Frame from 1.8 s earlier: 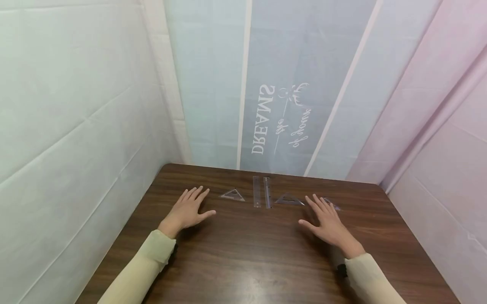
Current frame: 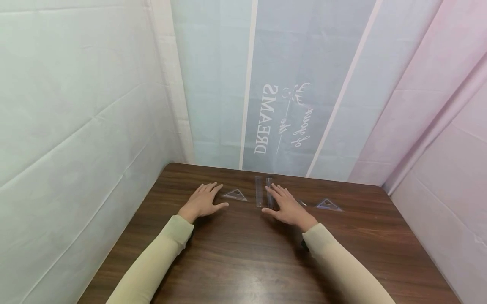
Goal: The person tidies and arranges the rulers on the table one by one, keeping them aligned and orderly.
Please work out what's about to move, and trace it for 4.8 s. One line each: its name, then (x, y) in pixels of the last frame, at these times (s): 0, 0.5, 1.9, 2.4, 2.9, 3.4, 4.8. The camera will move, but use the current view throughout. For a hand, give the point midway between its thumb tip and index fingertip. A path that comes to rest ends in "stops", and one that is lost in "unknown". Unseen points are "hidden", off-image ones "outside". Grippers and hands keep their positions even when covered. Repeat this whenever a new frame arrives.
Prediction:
right hand: (268, 200) (258, 197) (246, 198) (246, 199) (246, 200) (245, 201) (243, 206)

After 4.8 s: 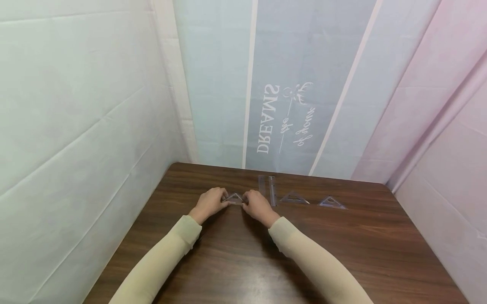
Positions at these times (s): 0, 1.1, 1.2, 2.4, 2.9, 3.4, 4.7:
clear pinkish triangle ruler: (235, 200) (224, 220) (224, 222) (209, 225) (203, 224) (199, 230) (195, 230)
left hand: (231, 203) (222, 218) (222, 220) (209, 226) (203, 229) stops
right hand: (245, 205) (239, 221) (238, 222) (228, 231) (221, 234) (218, 237) (218, 237)

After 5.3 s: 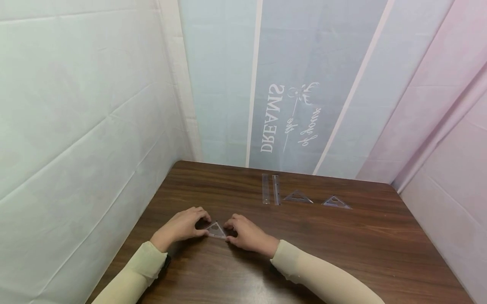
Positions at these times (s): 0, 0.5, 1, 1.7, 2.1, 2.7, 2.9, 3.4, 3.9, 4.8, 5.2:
clear pinkish triangle ruler: (216, 231) (222, 243) stops
left hand: (212, 230) (224, 222) (240, 216) (263, 210) (276, 206) (288, 202) (290, 202) (295, 201) stops
right hand: (228, 236) (241, 228) (262, 223) (292, 214) (304, 206) (306, 200) stops

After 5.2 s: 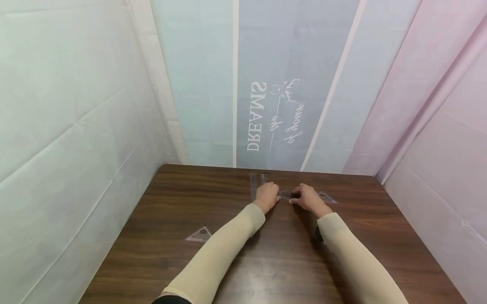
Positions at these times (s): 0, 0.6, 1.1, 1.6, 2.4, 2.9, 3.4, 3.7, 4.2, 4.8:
larger clear triangle ruler: (285, 195) (285, 194) (285, 194) (284, 191) (271, 196) (263, 200) (255, 204) (252, 208) (248, 217) (243, 225)
left hand: (282, 198) (282, 197) (282, 197) (280, 193) (266, 197) (259, 203) (251, 208) (247, 212) (241, 221) (238, 229)
right hand: (295, 198) (295, 199) (296, 199) (295, 195) (283, 200) (276, 205) (269, 209) (265, 214) (260, 222) (256, 230)

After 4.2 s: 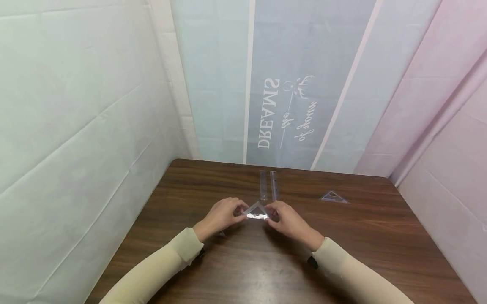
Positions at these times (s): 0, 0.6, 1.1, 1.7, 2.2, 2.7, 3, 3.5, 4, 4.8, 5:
larger clear triangle ruler: (257, 212) (251, 225) (251, 230) (249, 229) (248, 232) (248, 236) (248, 236) (248, 238) (250, 237) stops
left hand: (250, 216) (247, 224) (245, 229) (243, 232) (243, 235) (242, 235) (242, 236) (242, 236) (242, 236) (243, 235) (247, 232)
right hand: (269, 218) (265, 225) (263, 230) (261, 233) (261, 236) stops

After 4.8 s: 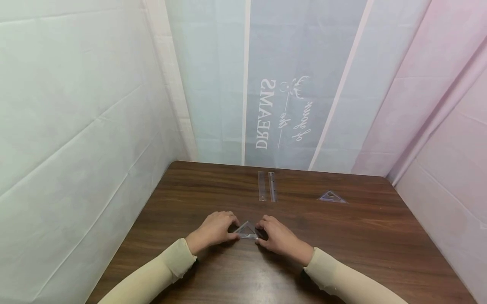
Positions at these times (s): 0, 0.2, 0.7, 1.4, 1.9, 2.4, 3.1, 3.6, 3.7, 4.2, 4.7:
left hand: (241, 234) (245, 232) (261, 222) (275, 216) (289, 212) (302, 210) (317, 207) (317, 204) stops
right hand: (259, 238) (259, 238) (271, 231) (297, 225) (317, 218) (332, 212) (342, 206) stops

